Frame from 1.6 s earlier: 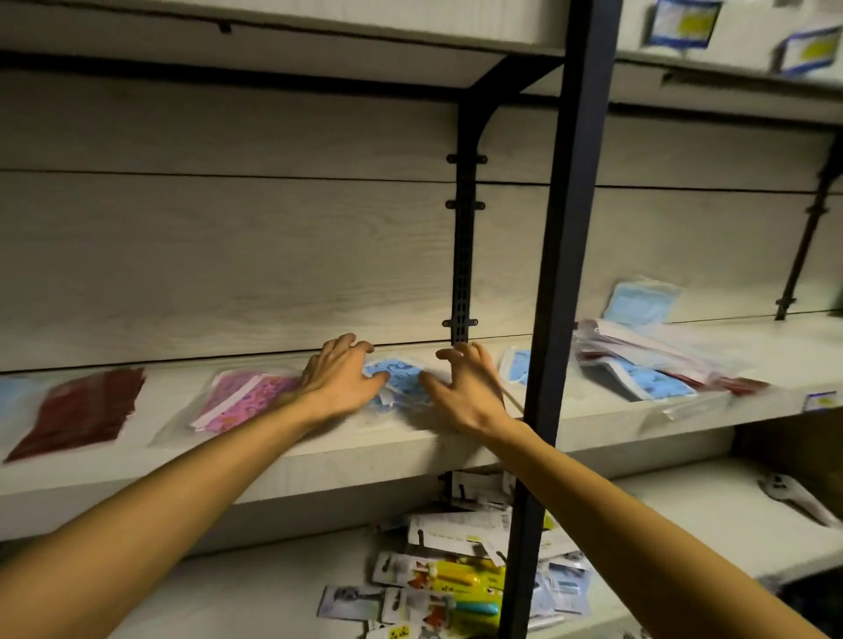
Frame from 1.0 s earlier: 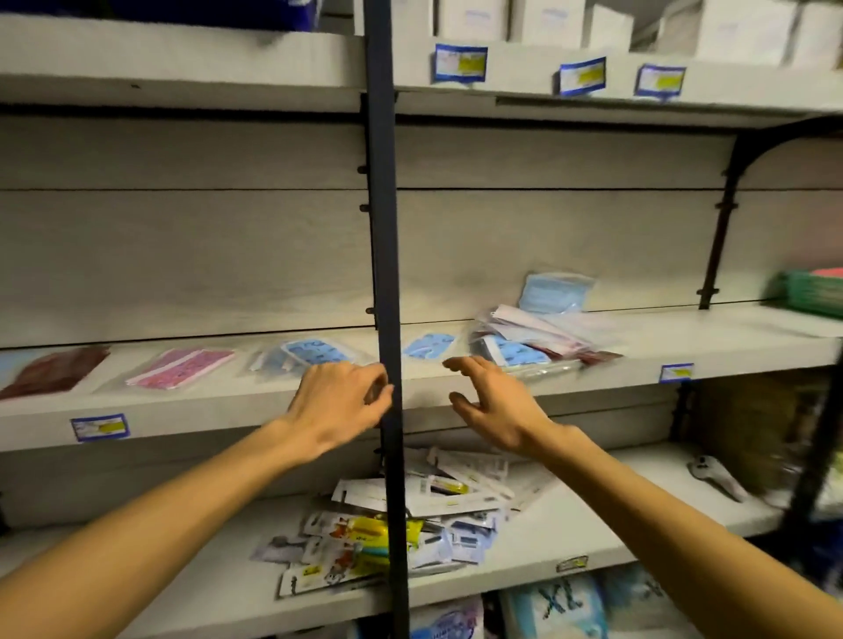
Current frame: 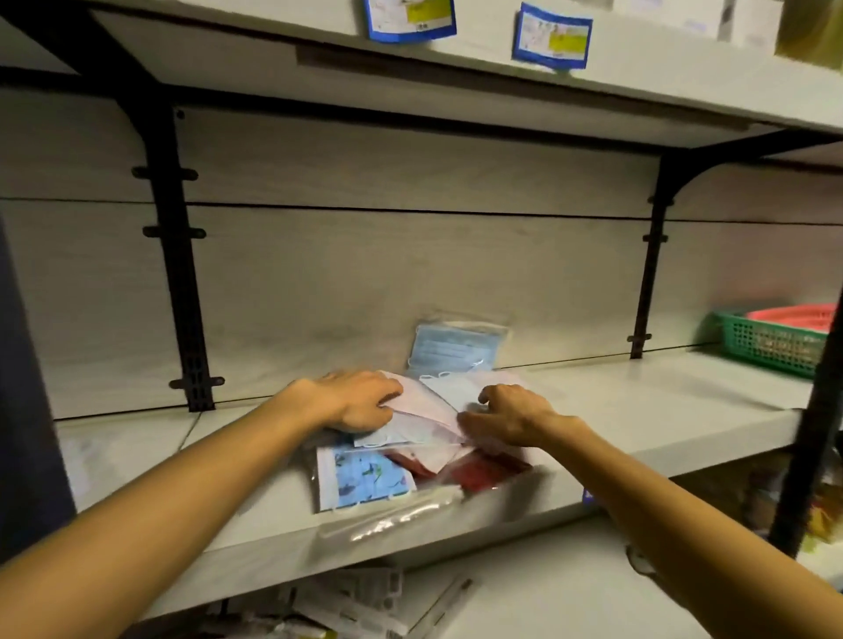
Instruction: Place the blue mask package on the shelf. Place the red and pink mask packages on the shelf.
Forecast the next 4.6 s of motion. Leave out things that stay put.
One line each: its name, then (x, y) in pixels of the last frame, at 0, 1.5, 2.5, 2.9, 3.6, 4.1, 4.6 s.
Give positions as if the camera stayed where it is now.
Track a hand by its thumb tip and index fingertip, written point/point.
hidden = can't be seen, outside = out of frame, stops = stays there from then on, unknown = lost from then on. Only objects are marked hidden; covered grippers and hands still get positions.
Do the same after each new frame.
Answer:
pink cartoon mask package: (415, 401) (307, 384) outside outside outside outside outside
blue cartoon mask package: (461, 390) (420, 337) outside outside outside outside outside
left hand: (388, 410)/(394, 396) (290, 430)/(304, 395) outside outside outside outside outside
right hand: (460, 415)/(484, 415) (426, 380)/(400, 371) outside outside outside/(42, 448) outside/(44, 449) outside

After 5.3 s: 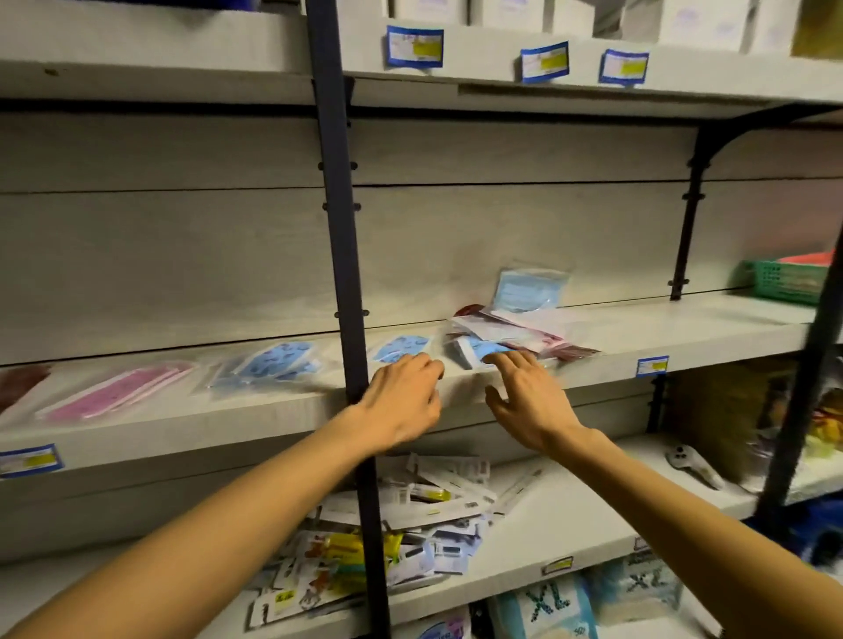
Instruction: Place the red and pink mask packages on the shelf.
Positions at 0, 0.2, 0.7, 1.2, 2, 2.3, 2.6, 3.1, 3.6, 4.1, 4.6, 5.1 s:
blue cartoon mask package: (402, 348) (402, 348) (422, 338) (419, 331) (431, 334) (441, 338) (437, 343) (371, 382) (126, 440) (178, 368) (177, 294) (264, 362)
blue cartoon mask package: (483, 350) (483, 350) (478, 337) (476, 334) (484, 335) (503, 318) (497, 298) (432, 325) (197, 407) (246, 357) (261, 355) hidden
left hand: (437, 387)/(437, 376) (439, 347)/(435, 335) (431, 339)/(401, 328) (415, 326)/(410, 321) (430, 330)/(417, 320) (441, 330)/(427, 324) (433, 335)/(423, 334) (370, 380)/(363, 366) (91, 408)/(134, 400) (171, 368)/(182, 360) (168, 298)/(180, 294) (248, 350)/(233, 315)
right hand: (485, 388)/(485, 354) (493, 364)/(495, 339) (473, 343)/(464, 321) (490, 321)/(492, 325) (495, 342)/(495, 343) (511, 290)/(502, 297) (527, 275)/(520, 290) (455, 375)/(446, 366) (222, 472)/(208, 455) (229, 370)/(234, 364) (255, 352)/(258, 372) (273, 336)/(289, 327)

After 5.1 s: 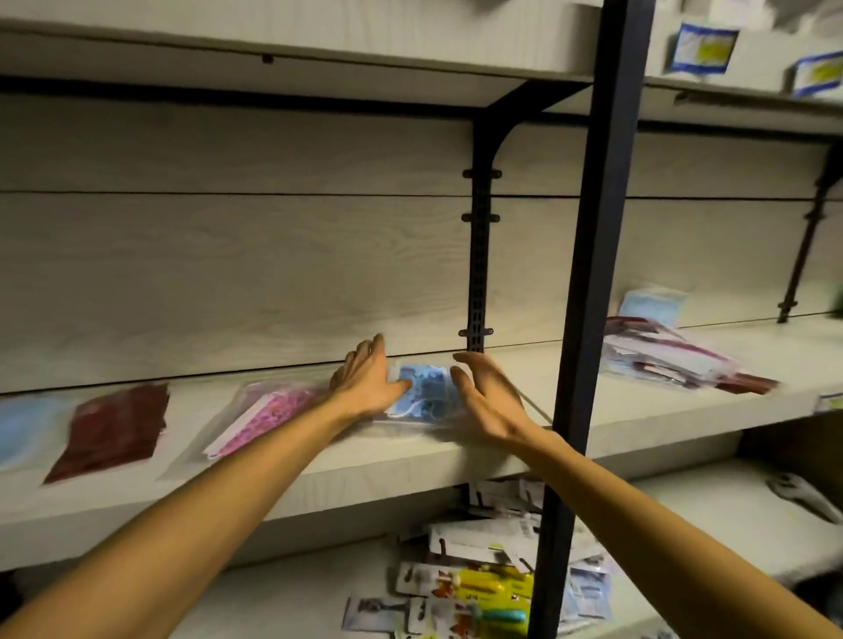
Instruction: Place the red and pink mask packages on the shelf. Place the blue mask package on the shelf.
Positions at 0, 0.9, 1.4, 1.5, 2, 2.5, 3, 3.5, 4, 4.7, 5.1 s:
red foil mask package: (630, 324) (630, 324) (630, 324) (630, 324) (626, 319) (615, 313) (618, 312) (647, 335) (401, 506) (129, 459) (122, 423)
pink cartoon mask package: (676, 344) (676, 344) (676, 344) (676, 344) (677, 321) (683, 303) (685, 300) (717, 308) (513, 388) (247, 364) (251, 379)
left hand: (409, 379)/(380, 337) (727, 455)/(714, 429) (673, 339)/(659, 322) (660, 327)/(648, 304) (616, 321)/(615, 316) (611, 294)/(622, 304) (627, 319)/(600, 290) (665, 347)/(664, 328) (416, 509)/(393, 456) (115, 442)/(111, 405) (101, 417)/(99, 396)
right hand: (452, 367)/(454, 354) (809, 452)/(787, 402) (764, 376)/(762, 343) (738, 363)/(735, 330) (716, 325)/(721, 337) (718, 308)/(720, 313) (719, 304)/(721, 310) (742, 326)/(756, 328) (559, 397)/(543, 396) (275, 365)/(270, 362) (266, 386)/(274, 369)

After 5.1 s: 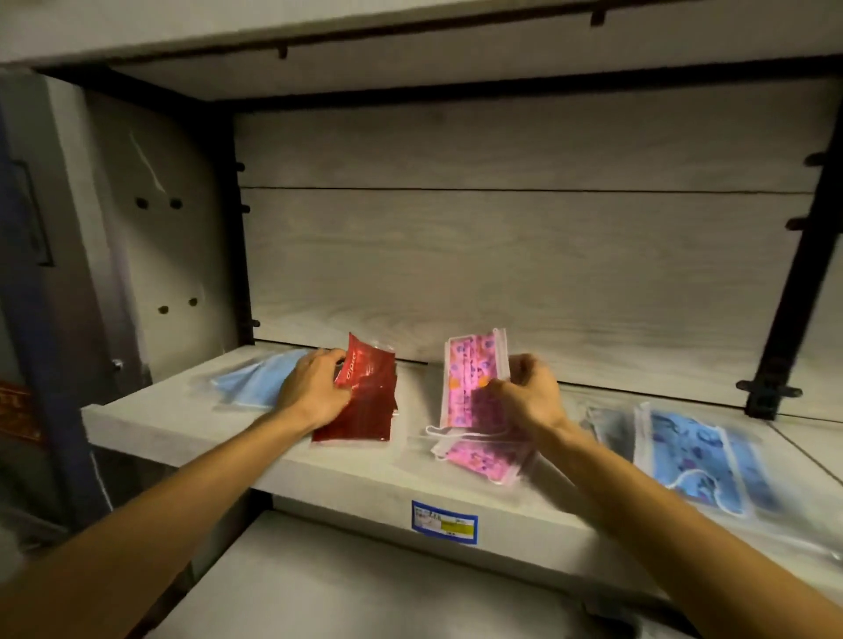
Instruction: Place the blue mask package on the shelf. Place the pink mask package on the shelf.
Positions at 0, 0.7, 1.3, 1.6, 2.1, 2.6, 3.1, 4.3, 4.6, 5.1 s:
pink cartoon mask package: (474, 382) (475, 412) stops
plain blue mask package: outside outside outside outside outside outside outside outside outside (789, 614)
left hand: (353, 384)/(353, 366) (433, 378)/(426, 350) outside outside outside outside outside outside outside outside
right hand: (488, 393)/(498, 377) (517, 409)/(540, 374) outside unknown

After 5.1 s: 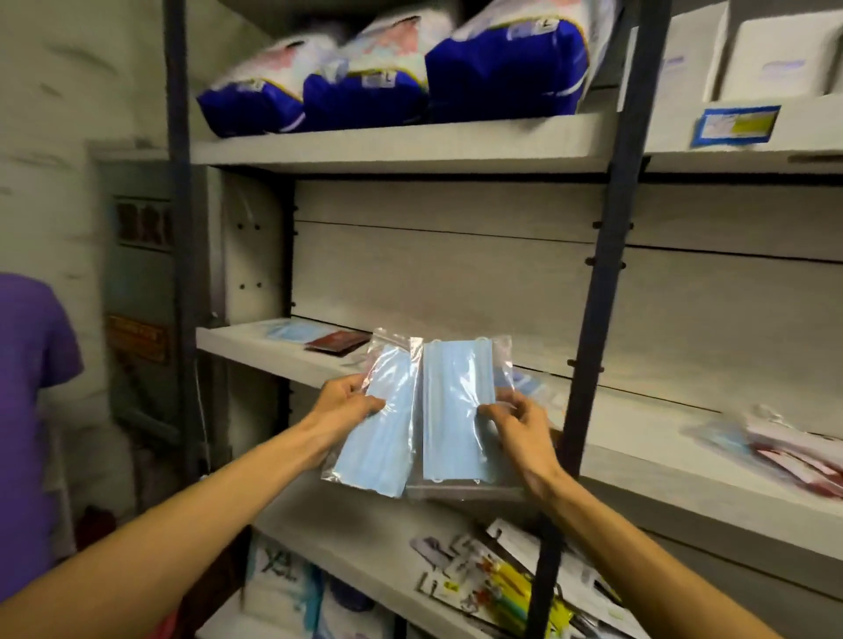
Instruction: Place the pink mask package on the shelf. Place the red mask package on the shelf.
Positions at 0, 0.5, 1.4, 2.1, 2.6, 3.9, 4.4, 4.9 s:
plain blue mask package: (381, 419) (300, 354) (272, 333) stops
plain blue mask package: (460, 410) (345, 348) (304, 327) (296, 331) stops
pink cartoon mask package: (826, 440) (826, 440) (826, 440) (826, 440) (826, 440) (826, 440) (803, 418) (769, 381)
pink cartoon mask package: hidden hidden hidden hidden hidden (842, 452) (842, 452) (826, 433)
left hand: (388, 406)/(388, 392) (304, 340)/(307, 336) (281, 322)/(285, 312) (309, 317)/(317, 300) (431, 391)/(445, 366) (803, 423)/(797, 408) (784, 404)/(761, 406) (736, 359)/(745, 392)
right hand: (482, 408)/(484, 401) (353, 345)/(354, 350) (307, 320)/(315, 323) (327, 315)/(345, 302) (475, 403)/(485, 378) outside outside (842, 449)/(826, 444)

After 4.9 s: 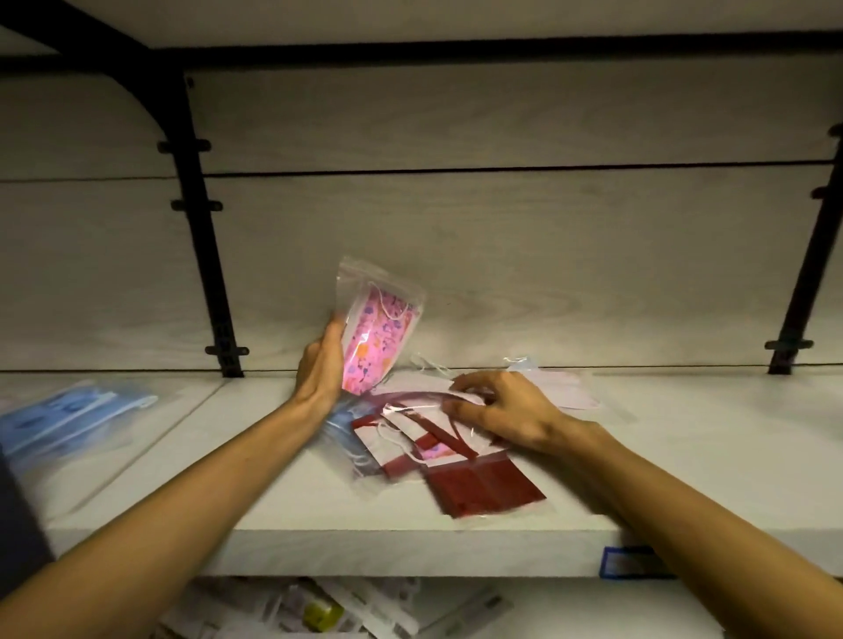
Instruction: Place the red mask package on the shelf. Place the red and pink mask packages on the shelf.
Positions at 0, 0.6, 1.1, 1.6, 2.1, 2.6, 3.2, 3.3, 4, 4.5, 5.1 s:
pink cartoon mask package: (377, 336) (296, 333) outside outside outside outside outside outside hidden hidden hidden
pink cartoon mask package: (424, 389) (427, 331) (116, 400) outside outside outside outside outside hidden hidden hidden
red foil mask package: (432, 427) (432, 427) (432, 427) (432, 427) (432, 427) (432, 427) (432, 427) (432, 427) (432, 427) (432, 427) (411, 354)
left hand: (341, 315)/(369, 351) (287, 361)/(286, 330) (13, 497)/(38, 419) outside outside outside outside outside (219, 566)/(245, 512) (409, 416)/(426, 378) (390, 355)/(383, 372)
right hand: (443, 402)/(449, 391) (506, 306)/(465, 331) (216, 448)/(212, 438) outside outside outside outside outside outside/(393, 584) (515, 431)/(509, 386) (482, 399)/(488, 340)

